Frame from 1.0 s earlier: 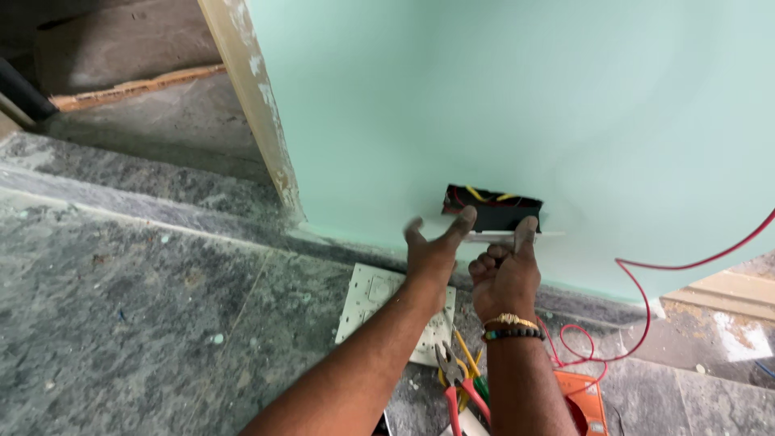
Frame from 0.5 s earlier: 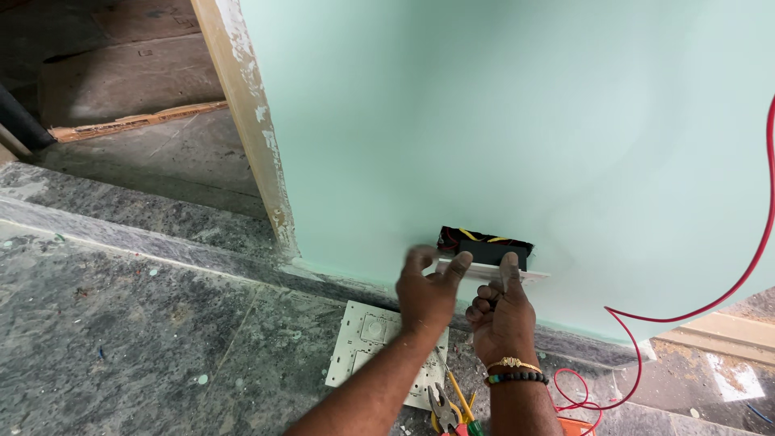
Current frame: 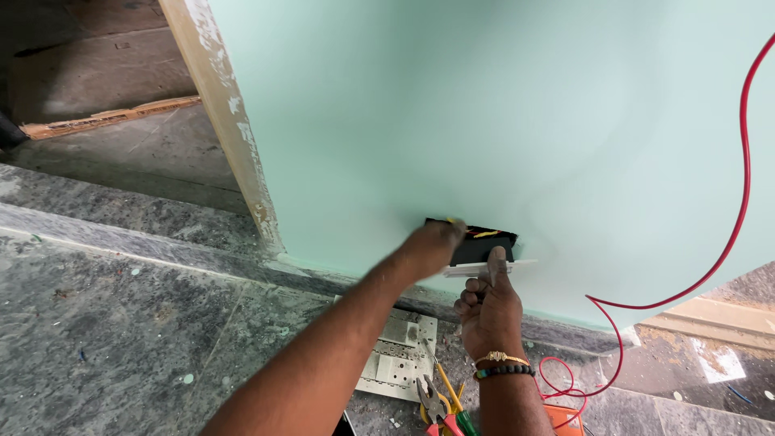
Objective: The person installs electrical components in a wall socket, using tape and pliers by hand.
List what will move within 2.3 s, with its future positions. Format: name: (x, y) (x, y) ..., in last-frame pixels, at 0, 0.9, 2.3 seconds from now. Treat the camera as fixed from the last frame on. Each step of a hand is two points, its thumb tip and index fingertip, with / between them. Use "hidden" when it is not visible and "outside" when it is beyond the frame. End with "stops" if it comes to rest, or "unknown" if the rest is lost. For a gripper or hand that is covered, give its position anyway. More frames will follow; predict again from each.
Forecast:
white socket plate with black back: (482, 259) (508, 253) (478, 250)
left hand: (466, 228)/(465, 240) (501, 258)/(494, 230) (451, 240)/(414, 253)
right hand: (503, 251)/(485, 274) (507, 259)/(481, 249) (506, 241)/(480, 264)

